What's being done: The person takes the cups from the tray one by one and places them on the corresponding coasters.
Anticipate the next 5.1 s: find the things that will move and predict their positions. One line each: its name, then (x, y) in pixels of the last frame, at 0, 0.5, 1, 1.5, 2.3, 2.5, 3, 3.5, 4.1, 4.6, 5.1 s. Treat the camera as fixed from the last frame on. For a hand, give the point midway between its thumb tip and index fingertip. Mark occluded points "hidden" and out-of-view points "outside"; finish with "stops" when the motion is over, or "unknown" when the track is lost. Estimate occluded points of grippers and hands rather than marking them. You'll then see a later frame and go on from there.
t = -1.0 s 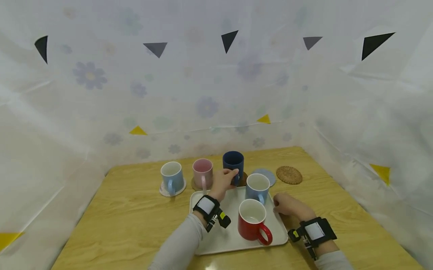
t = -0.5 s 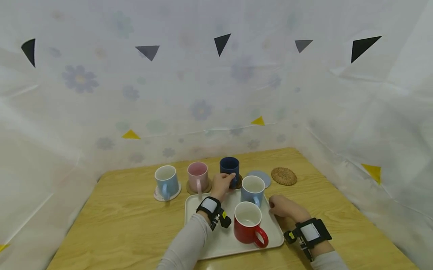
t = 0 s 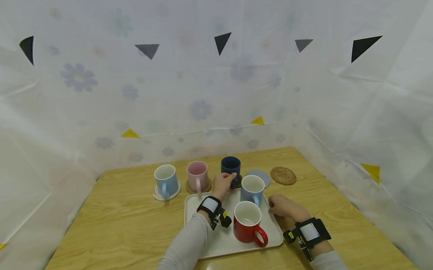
light blue mug: (252, 191) (252, 191) (252, 191) (252, 191) (252, 191) (252, 191) (252, 190) (253, 190) (263, 170) (259, 168) (259, 170)
left hand: (238, 176) (239, 176) (226, 176) (192, 196) (188, 217) stops
right hand: (273, 211) (273, 211) (273, 211) (273, 211) (272, 210) (267, 202) (255, 202) (261, 200) (270, 178) (265, 175) (265, 178)

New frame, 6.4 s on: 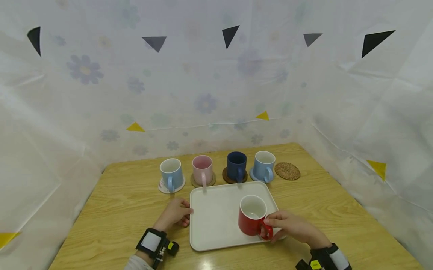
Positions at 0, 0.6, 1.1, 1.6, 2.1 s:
red mug: (252, 215) (253, 214) (274, 194) (291, 164) (291, 162)
right hand: (266, 226) (270, 223) (290, 206) (301, 173) (299, 166)

